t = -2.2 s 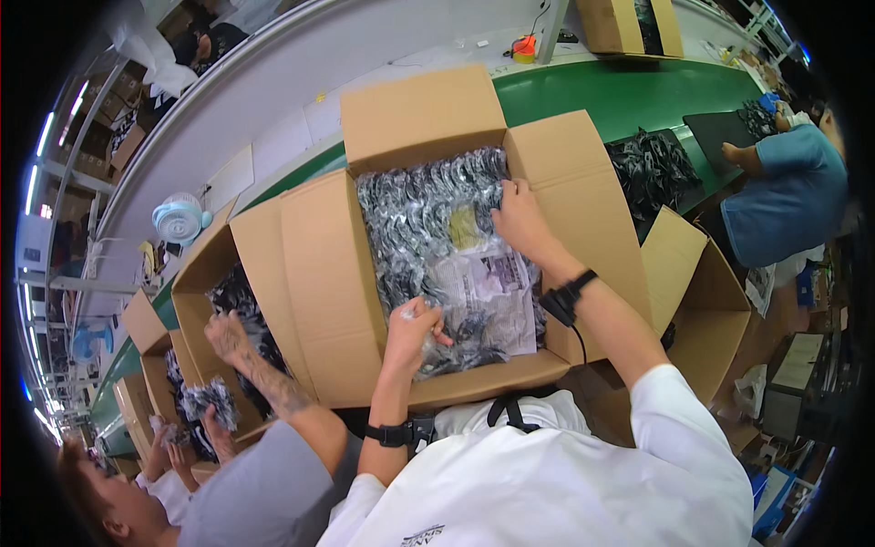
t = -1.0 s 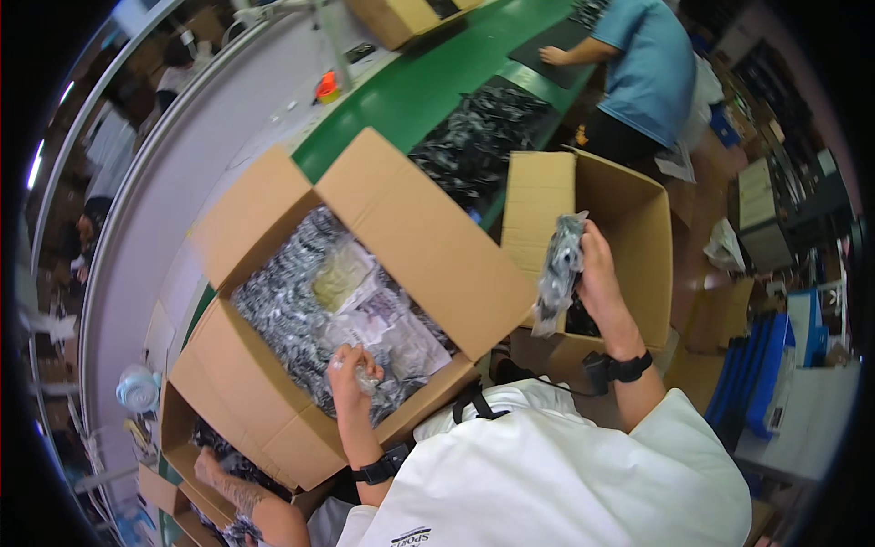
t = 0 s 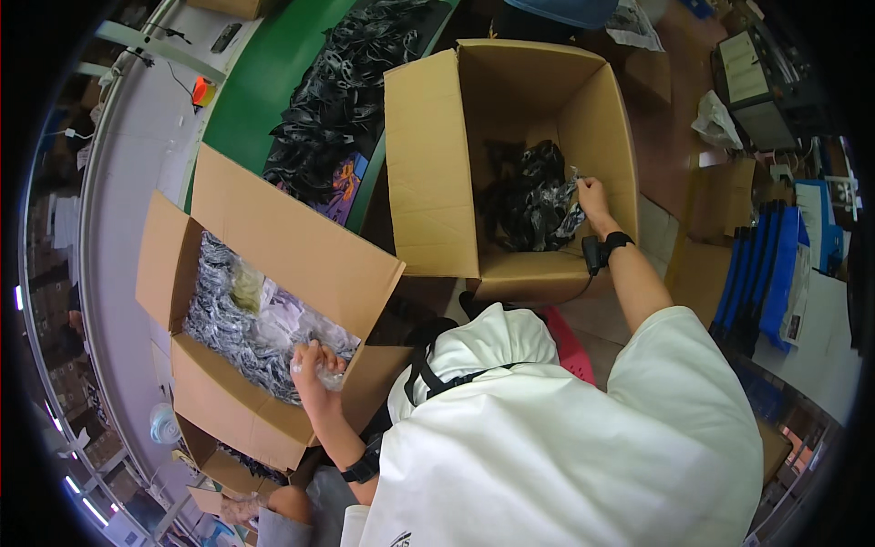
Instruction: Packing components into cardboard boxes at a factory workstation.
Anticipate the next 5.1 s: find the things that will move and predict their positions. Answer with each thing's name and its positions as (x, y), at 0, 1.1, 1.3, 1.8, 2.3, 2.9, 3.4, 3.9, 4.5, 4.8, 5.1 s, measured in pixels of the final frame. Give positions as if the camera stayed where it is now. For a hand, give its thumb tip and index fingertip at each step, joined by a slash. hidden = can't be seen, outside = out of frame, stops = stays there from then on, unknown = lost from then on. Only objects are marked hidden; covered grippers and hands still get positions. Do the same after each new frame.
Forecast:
wad of empty clear plastic bags: (323, 372) (525, 160) (529, 151) (513, 169) (534, 205) (480, 193) (482, 212) (527, 227) (486, 254) (486, 244) (515, 238)
black part in clear bag: hidden (571, 210) (579, 210) (585, 185) (577, 176) (592, 148) (581, 154) hidden hidden hidden hidden
black part in clear bag: hidden hidden hidden hidden hidden hidden hidden hidden (545, 204) (541, 190) (561, 194)
left hand: (312, 342)/(311, 361) (551, 153)/(542, 114) (535, 145)/(537, 132) (528, 151)/(526, 153) (552, 188)/(551, 174) (497, 171)/(486, 190) (490, 182)/(478, 198) (510, 172)/(530, 189) (504, 234)/(493, 244) (513, 218)/(506, 220) (540, 215)/(532, 217)
right hand: (574, 180)/(579, 184) (581, 146)/(582, 145) (598, 149)/(592, 153) (596, 156)/(600, 135) (606, 163)/(598, 155) (626, 141)/(622, 129) (608, 133)/(603, 121) (527, 191)/(525, 180) (540, 214)/(549, 205) (557, 190)/(556, 189) (585, 188)/(577, 171)

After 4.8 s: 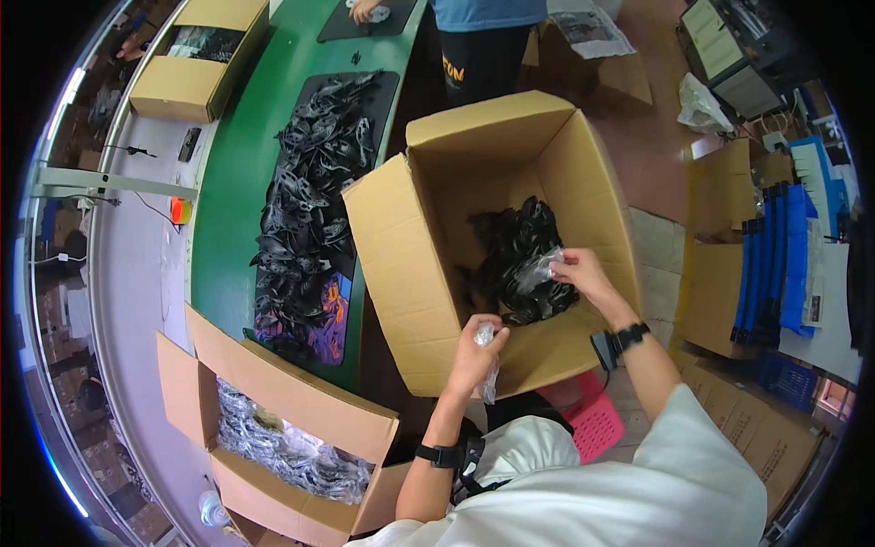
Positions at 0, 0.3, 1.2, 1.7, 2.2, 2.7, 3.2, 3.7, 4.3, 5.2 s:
wad of empty clear plastic bags: (485, 356) (512, 351) (491, 353) (492, 336) (503, 361) (498, 362) (518, 332) (516, 347) (519, 350) (482, 375)
black part in clear bag: (540, 269) (555, 301) (548, 296) (491, 296) hidden hidden hidden hidden hidden hidden
black part in clear bag: hidden hidden hidden hidden (556, 262) (555, 261) (554, 283) (573, 289) hidden hidden
left hand: (510, 324)/(503, 325) (536, 324)/(528, 324) (511, 337)/(501, 318) (479, 301)/(499, 302) (515, 348)/(515, 333) (520, 343)/(519, 339) (534, 299)/(529, 304) (528, 307)/(534, 310) (536, 320)/(539, 319) (496, 343)/(497, 346)
right hand: (556, 266)/(556, 264) (578, 296)/(569, 276) (578, 278)/(568, 269) (518, 329)/(509, 321) (566, 255)/(572, 246) (566, 274)/(569, 277) (581, 302)/(573, 318) (587, 314)/(582, 322) (566, 314)/(560, 327) (509, 320)/(521, 323)

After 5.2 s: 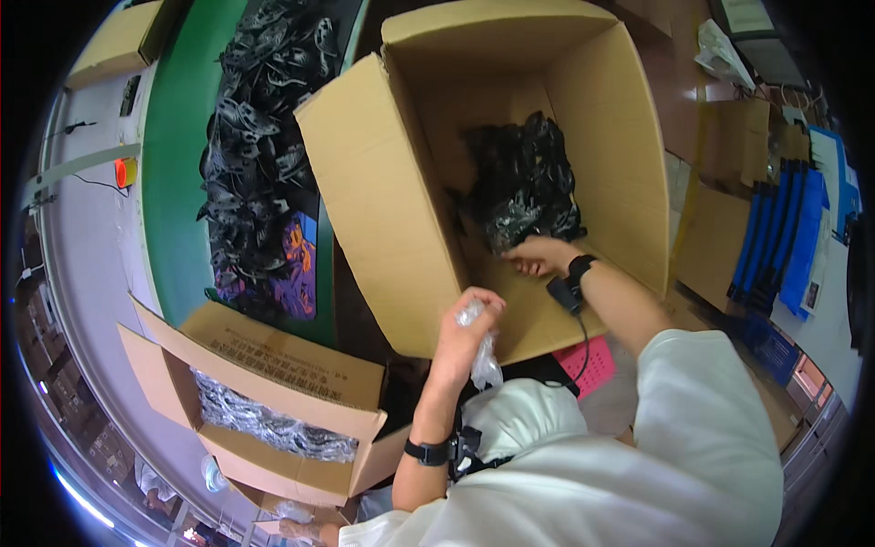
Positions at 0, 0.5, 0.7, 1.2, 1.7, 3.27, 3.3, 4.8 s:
wad of empty clear plastic bags: (480, 342) (481, 350) (496, 350) (514, 348) (494, 369) (364, 496) (355, 491) (413, 430)
left hand: (497, 302)/(498, 305) (504, 315)/(505, 321) (501, 301)/(515, 309) (523, 337)/(524, 321) (506, 350)/(511, 341) (371, 504)/(371, 498) (360, 494)/(361, 492) (434, 419)/(434, 397)
right hand: (504, 255)/(517, 258) (525, 236)/(534, 238) (544, 261)/(559, 267) (547, 249)/(559, 243) (563, 231)/(565, 241) (361, 523)/(367, 513) (349, 516)/(357, 506) (551, 403)/(528, 366)

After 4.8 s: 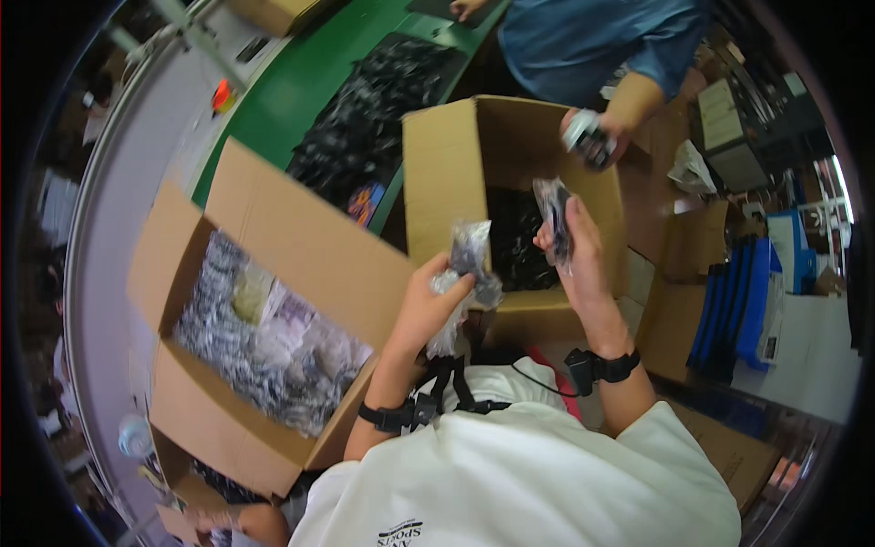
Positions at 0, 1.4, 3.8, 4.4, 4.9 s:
wad of empty clear plastic bags: (446, 304) (475, 285) (527, 275) (535, 246) (539, 244)
black part in clear bag: (554, 216) (581, 206) hidden hidden hidden
black part in clear bag: (473, 257) (489, 246) hidden hidden hidden
left hand: (473, 278)/(472, 269) (493, 260)/(483, 259) (524, 229)/(537, 240) (537, 236)/(537, 227) (546, 233)/(539, 233)
right hand: (560, 208)/(545, 198) (591, 195)/(580, 199) (481, 204)/(466, 193) (392, 10)/(386, 19) (433, 68)/(432, 76)

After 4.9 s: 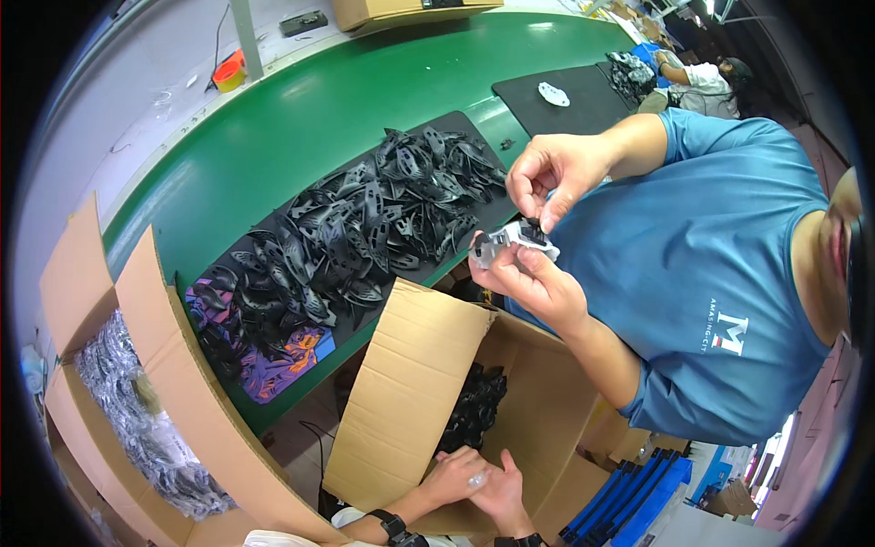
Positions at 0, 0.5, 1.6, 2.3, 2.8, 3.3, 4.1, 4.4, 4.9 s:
wad of empty clear plastic bags: (476, 480) (462, 468) (460, 464) (461, 463) (461, 465) (464, 459) (489, 461) (453, 457) (463, 456)
left hand: (488, 473)/(482, 469) (483, 459)/(469, 468) (480, 457)/(469, 469) (480, 455)/(468, 468) (480, 457)/(468, 471) (487, 450)/(472, 465) (513, 455)/(490, 472) (470, 453)/(451, 470) (483, 453)/(463, 468)
right hand: (491, 267)/(482, 268) (488, 376)/(483, 380) (489, 521)/(492, 525) (544, 251)/(475, 226) (508, 512)/(499, 518) (511, 518)/(508, 533) (533, 535)/(528, 545) (496, 519)/(487, 530) (508, 526)/(499, 539)

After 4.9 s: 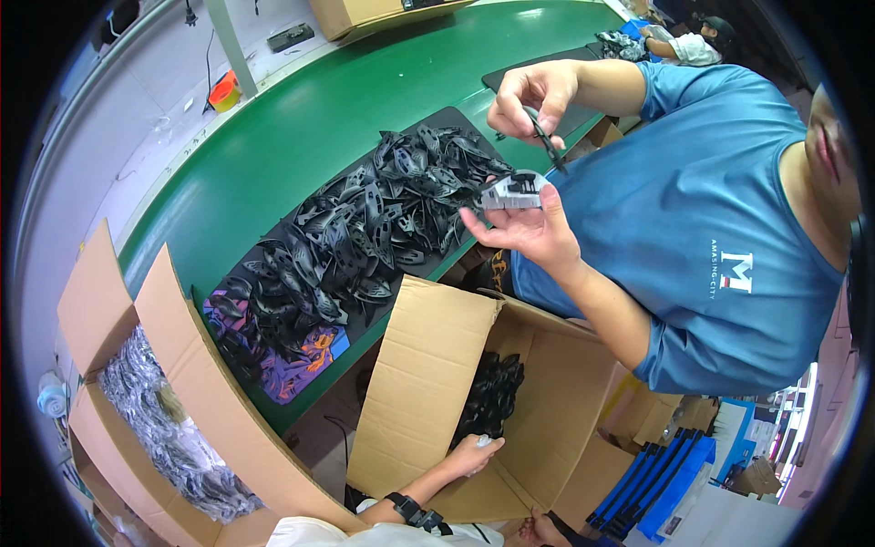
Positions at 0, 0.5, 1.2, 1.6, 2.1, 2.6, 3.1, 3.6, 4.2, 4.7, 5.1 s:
right hand: (535, 514)/(527, 527) (536, 506)/(528, 524) (536, 505)/(528, 522) (538, 505)/(528, 523) (537, 503)/(529, 523) (536, 503)/(526, 522) (537, 506)/(527, 525) (539, 506)/(530, 526) (539, 506)/(533, 523) (530, 482)/(524, 498) (529, 486)/(520, 501)

